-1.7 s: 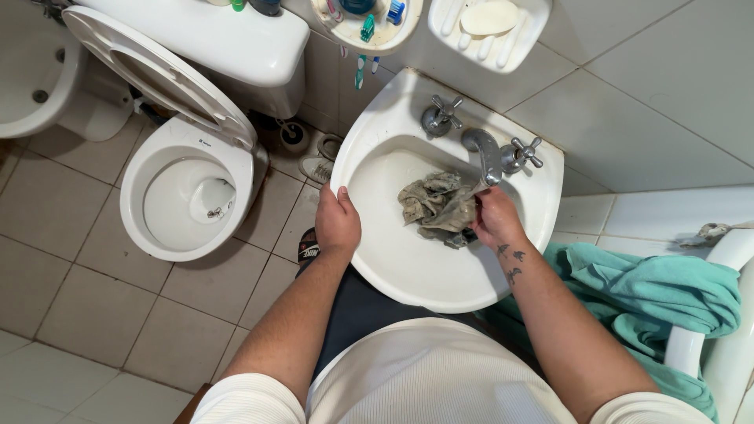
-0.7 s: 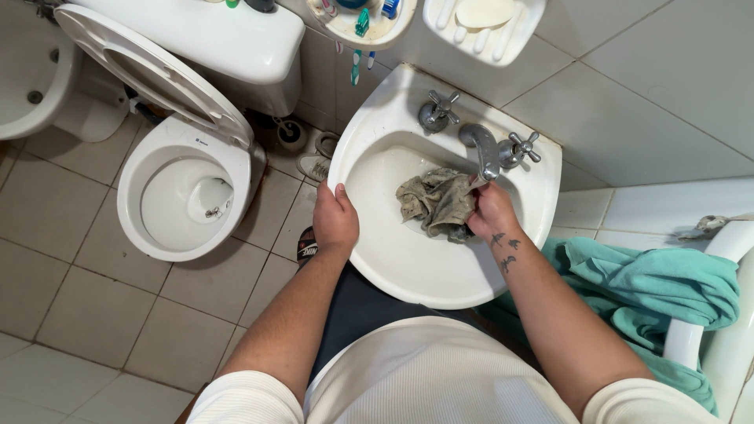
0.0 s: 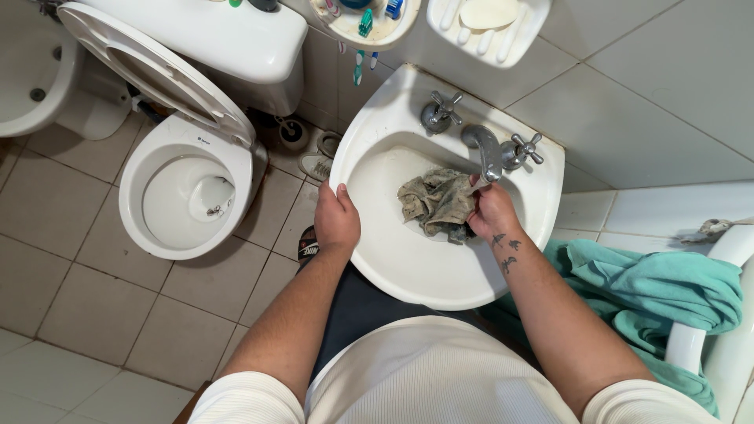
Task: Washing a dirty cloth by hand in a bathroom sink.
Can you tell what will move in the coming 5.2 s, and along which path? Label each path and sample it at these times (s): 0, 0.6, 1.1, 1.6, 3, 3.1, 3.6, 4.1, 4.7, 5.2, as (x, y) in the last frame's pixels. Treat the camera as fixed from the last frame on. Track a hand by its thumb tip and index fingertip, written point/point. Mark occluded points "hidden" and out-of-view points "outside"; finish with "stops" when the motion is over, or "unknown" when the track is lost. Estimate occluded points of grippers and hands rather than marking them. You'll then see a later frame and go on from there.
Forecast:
dirty grey cloth: (438, 204) (437, 205) (436, 205) (436, 206) (418, 199) (417, 197) (432, 207) (449, 238) (434, 232) (433, 226)
right hand: (479, 178)/(477, 181) (477, 180)/(474, 181) (474, 181)/(472, 183) (469, 179)/(467, 183) (402, 225)/(415, 181) (403, 218)/(416, 186) (420, 180)/(432, 179) (457, 232)/(472, 224) (412, 246)/(431, 224) (416, 222)/(432, 216)

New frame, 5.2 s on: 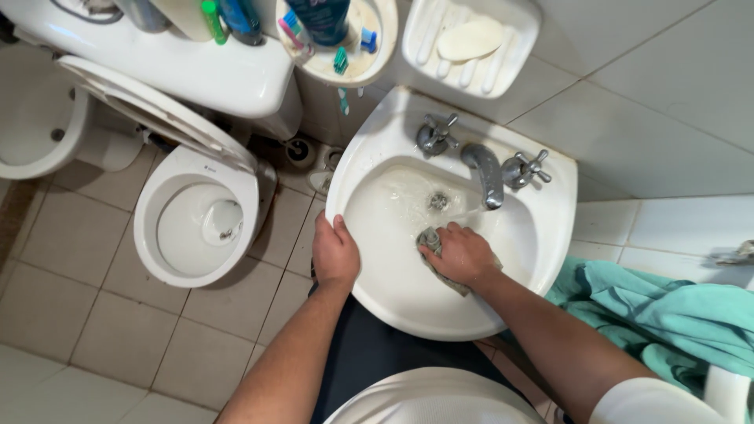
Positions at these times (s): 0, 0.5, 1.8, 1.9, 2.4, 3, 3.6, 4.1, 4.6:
dirty grey cloth: (441, 251) (449, 280) (439, 268) (445, 269) (448, 292) (442, 276) (433, 270) (456, 278) (457, 279)
left hand: (337, 216)/(332, 213) (337, 217)/(331, 214) (337, 216)/(331, 213) (337, 217)/(331, 213) (336, 218)/(331, 214) (337, 216)/(331, 212) (337, 217)/(331, 212) (368, 237)/(340, 200) (433, 211)/(425, 215)
right hand: (422, 248)/(440, 239) (425, 279)/(461, 274) (420, 251)/(440, 246) (424, 240)/(442, 240) (430, 269)/(461, 279) (417, 294)/(447, 261) (424, 263)/(445, 266) (438, 289)/(453, 270) (422, 288)/(448, 271)

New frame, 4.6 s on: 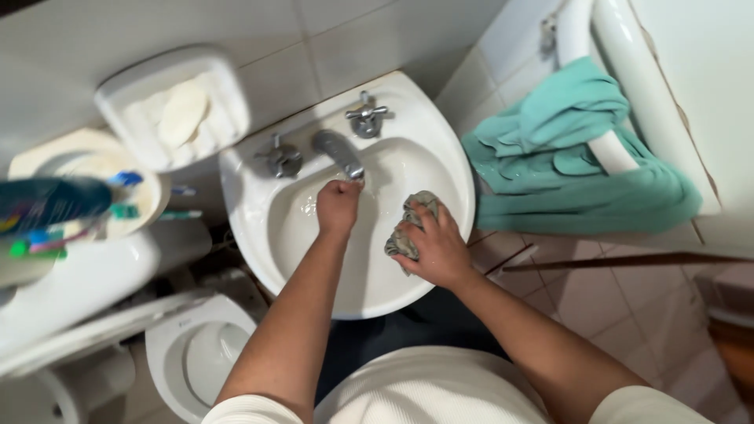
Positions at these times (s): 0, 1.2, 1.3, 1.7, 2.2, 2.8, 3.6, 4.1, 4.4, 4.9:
left hand: (356, 188)/(355, 195) (336, 202)/(338, 199) (341, 200)/(340, 199) (345, 193)/(343, 195) (337, 212)/(343, 216) (334, 237)/(330, 239) (354, 212)/(344, 200) (342, 201)/(341, 203) (344, 190)/(340, 194) (327, 230)/(333, 230)

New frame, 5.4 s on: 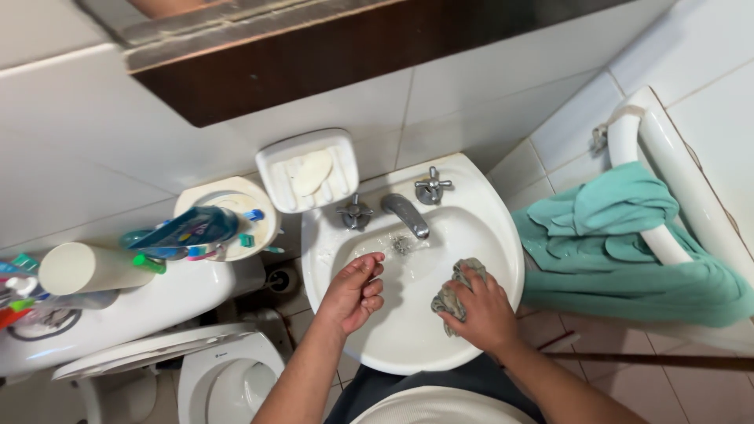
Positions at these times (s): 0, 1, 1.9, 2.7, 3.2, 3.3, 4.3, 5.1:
dirty grey cloth: (458, 290) (468, 286) (472, 283) (474, 283) (474, 280) (474, 280) (471, 282) (468, 282)
left hand: (370, 261)/(379, 258) (205, 400)/(198, 408) (187, 405)/(191, 416) (197, 415)/(207, 406) outside/(198, 398) outside/(200, 400) (190, 412)/(186, 398) (191, 419)/(181, 405)
right hand: (442, 315)/(448, 285) (456, 302)/(468, 272) (464, 299)/(473, 266) (466, 298)/(474, 265) (465, 295)/(473, 263) (464, 294)/(474, 261) (462, 297)/(472, 265) (460, 296)/(468, 264)

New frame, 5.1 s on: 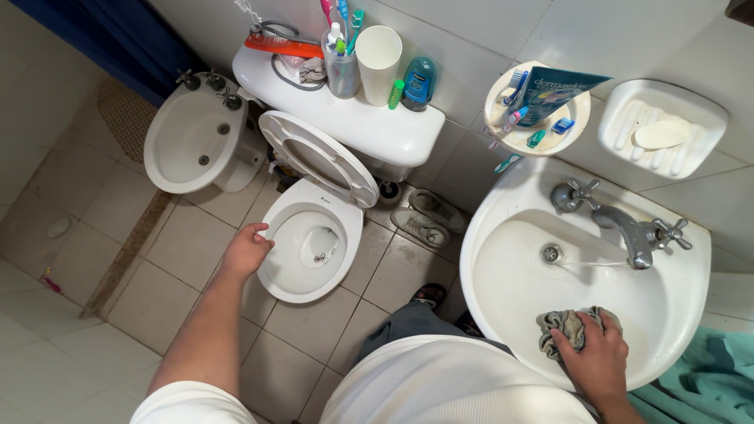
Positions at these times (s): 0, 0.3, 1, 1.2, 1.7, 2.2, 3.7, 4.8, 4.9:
dirty grey cloth: (570, 330) (571, 329) (569, 330) (566, 326) (558, 322) (559, 317) (553, 315) stops
chrome cross tap handle: (577, 194) (577, 194) (577, 194) (577, 194) (577, 194) (577, 194) (558, 196) stops
left hand: (269, 246)/(265, 229) (276, 233)/(266, 224) (282, 242)/(274, 239) (291, 253)/(284, 237) (413, 246)/(416, 237) (512, 298)/(507, 286) (533, 226)/(534, 186) (520, 270)/(528, 247) (509, 291)/(515, 268)
right hand: (555, 335)/(580, 316) (554, 334)/(579, 315) (553, 335)/(578, 316) (551, 333)/(574, 313) (537, 328)/(562, 310) (538, 323)/(561, 305) (534, 325)/(553, 307) stops

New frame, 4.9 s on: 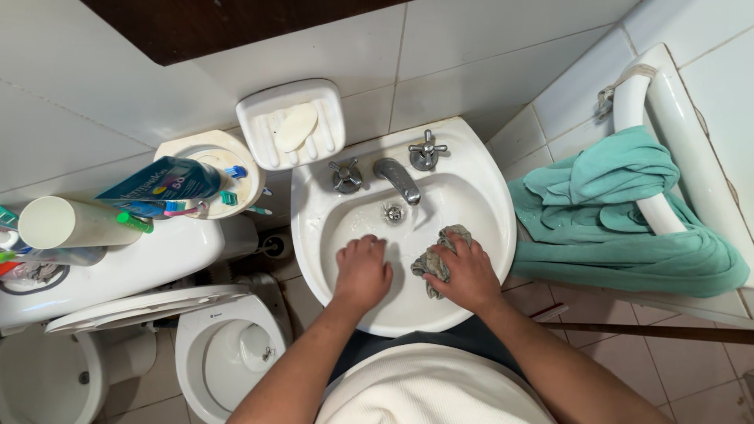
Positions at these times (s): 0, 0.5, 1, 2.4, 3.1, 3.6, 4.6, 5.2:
dirty grey cloth: (438, 256) (443, 255) (441, 254) (407, 225) stops
left hand: (388, 268)/(384, 243) (414, 243)/(408, 212) (415, 244)/(409, 212) (403, 208)/(400, 201) (396, 214)/(399, 214) stops
right hand: (428, 276)/(434, 248) (425, 276)/(434, 248) (426, 273)/(433, 246) (417, 206)/(415, 205) (427, 206)/(427, 203) (432, 200)/(431, 194) (436, 199)/(434, 191) (440, 203)/(441, 203)

